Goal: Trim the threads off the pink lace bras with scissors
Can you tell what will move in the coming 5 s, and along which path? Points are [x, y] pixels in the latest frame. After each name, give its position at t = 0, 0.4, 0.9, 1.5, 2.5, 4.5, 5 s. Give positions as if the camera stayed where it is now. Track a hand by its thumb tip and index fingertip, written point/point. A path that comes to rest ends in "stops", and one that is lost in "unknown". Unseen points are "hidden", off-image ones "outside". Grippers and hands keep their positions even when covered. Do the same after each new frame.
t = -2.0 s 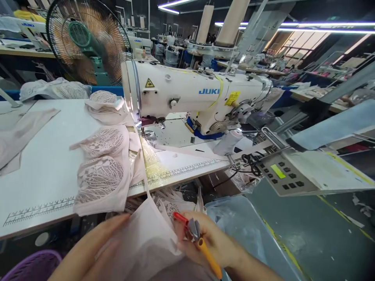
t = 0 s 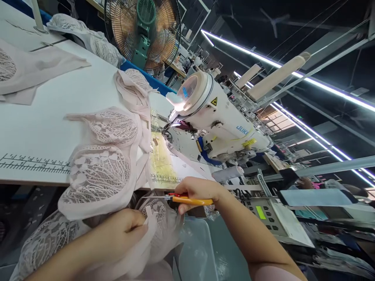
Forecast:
scissors with red and orange handles: [172, 197] [184, 210] [190, 228] [186, 231] [188, 234] [234, 230] [202, 225]
pink lace bra: [149, 240] [159, 237] [168, 229] [164, 230] [164, 233] [208, 231] [185, 224]
left hand: [149, 225]/[136, 240] [162, 226]/[158, 251] [159, 209]/[156, 209] [156, 208]/[151, 206] [156, 213]/[153, 216] unknown
right hand: [177, 221]/[188, 203] [180, 246]/[175, 219] [181, 228]/[185, 228] [177, 233]/[182, 229] [178, 234]/[182, 237] [217, 223]/[218, 217] [194, 219]/[195, 221]

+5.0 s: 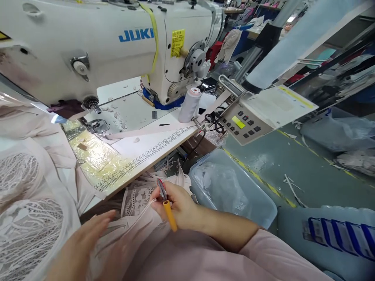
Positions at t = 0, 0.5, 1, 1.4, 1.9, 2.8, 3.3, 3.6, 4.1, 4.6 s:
scissors with red and orange handles: [166, 201] [165, 211] [157, 211] [152, 219] [163, 210] [157, 203] [158, 200] [158, 199] [166, 186] [167, 185]
pink lace bra: [138, 222] [142, 223] [138, 227] [137, 231] [142, 235] [139, 221] [147, 223] [146, 229] [140, 228] [138, 230]
left hand: [123, 238]/[114, 217] [139, 215]/[134, 226] [134, 213]/[130, 228] [134, 220]/[128, 234] [129, 214]/[127, 213] [137, 212]/[137, 221] [149, 213]/[149, 227] [147, 216]/[151, 222] [131, 234]/[144, 233] [129, 235]/[136, 239]
right hand: [149, 207]/[157, 203] [147, 230]/[154, 212] [145, 229]/[160, 218] [139, 241]/[161, 222] [149, 221]/[159, 209] [142, 224]/[160, 206] unknown

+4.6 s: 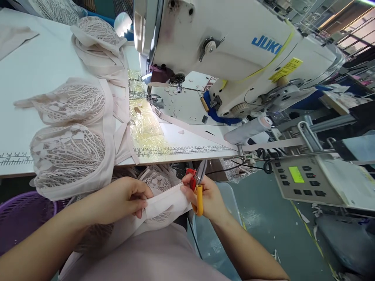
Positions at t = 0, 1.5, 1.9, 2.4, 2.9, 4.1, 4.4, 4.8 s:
scissors with red and orange handles: [197, 183] [192, 200] [195, 199] [187, 203] [190, 203] [190, 204] [190, 203] [198, 188]
pink lace bra: [155, 205] [170, 205] [172, 204] [171, 205] [169, 204] [169, 205] [169, 205] [174, 202]
left hand: [148, 204]/[152, 211] [172, 197]/[165, 207] [178, 199]/[168, 206] [171, 197]/[161, 205] [166, 193]/[156, 199] [172, 197]/[158, 201] [169, 195]/[157, 200] [169, 194]/[161, 206]
right hand: [180, 189]/[183, 185] [178, 210]/[191, 203] [183, 214]/[197, 204] [198, 245]/[197, 214] [197, 238]/[209, 213] [191, 226]/[209, 211] [187, 222]/[207, 211] [195, 212]/[202, 197]

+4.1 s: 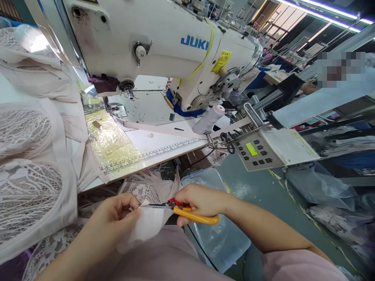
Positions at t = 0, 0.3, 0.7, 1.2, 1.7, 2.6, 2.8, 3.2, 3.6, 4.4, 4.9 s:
scissors with red and orange handles: [172, 207] [172, 206] [174, 189] [167, 194] [164, 199] [172, 205] [172, 205] [173, 199] [169, 205] [198, 166] [352, 160]
pink lace bra: [146, 219] [147, 218] [148, 214] [143, 219] [143, 217] [145, 216] [145, 216] [144, 216] [142, 216] [129, 211] [114, 233]
left hand: [147, 209]/[136, 217] [145, 208]/[135, 217] [143, 208]/[138, 222] [143, 213]/[135, 218] [155, 212]/[152, 214] [149, 212]/[148, 221] [150, 212]/[148, 220] [151, 212]/[148, 220] [152, 210]/[145, 218] [119, 239]/[88, 220] unknown
right hand: [176, 229]/[190, 207] [172, 226]/[188, 208] [173, 217]/[181, 197] [157, 225]/[162, 206] [154, 222]/[171, 202] [182, 216]/[188, 206] [182, 213]/[190, 206] [177, 228]/[188, 203] [155, 225]/[178, 208] [153, 202]/[169, 200] [238, 181]/[226, 187]

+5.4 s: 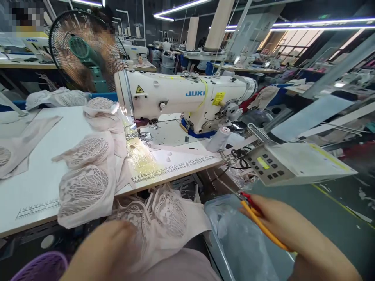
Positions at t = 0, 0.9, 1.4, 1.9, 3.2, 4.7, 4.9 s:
scissors with red and orange handles: [246, 203] [112, 146] [149, 182] [182, 239] [160, 199] [166, 216] [167, 216]
pink lace bra: [154, 208] [164, 202] stops
pink lace bra: [91, 173] [83, 184] [74, 228] [140, 252] [135, 246] [145, 242] [146, 242]
pink lace bra: [104, 114] [104, 114] [94, 131] [102, 150] stops
right hand: [239, 207]/[256, 217] [114, 153]/[119, 150] [132, 206]/[146, 194] [167, 262]/[178, 249] [164, 219]/[176, 200] [154, 218]/[169, 219] [157, 218]/[169, 217]

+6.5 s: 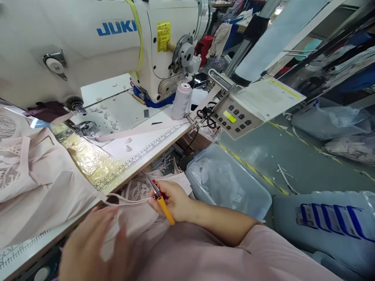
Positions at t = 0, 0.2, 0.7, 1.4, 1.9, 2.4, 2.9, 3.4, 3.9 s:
scissors with red and orange handles: [159, 196] [160, 203] [153, 209] [161, 208] [165, 210] [165, 209] [158, 205] [144, 211] [150, 213]
pink lace bra: [132, 226] [146, 234] [139, 233] [142, 236] [138, 236] [135, 237] [132, 238] [127, 244] [124, 249]
left hand: [131, 221]/[133, 207] [148, 213]/[149, 209] [142, 212]/[139, 216] [145, 215]/[142, 220] [140, 209]/[139, 218] [140, 208]/[138, 216] [135, 215]/[132, 216] [129, 219]/[126, 219] [122, 217]/[120, 222]
right hand: [146, 205]/[160, 201] [147, 213]/[163, 204] [146, 233]/[162, 212] [171, 252]/[171, 219] [171, 240]/[180, 214] [168, 228]/[180, 214] [153, 235]/[171, 205] [137, 246]/[158, 214] [151, 243]/[161, 211]

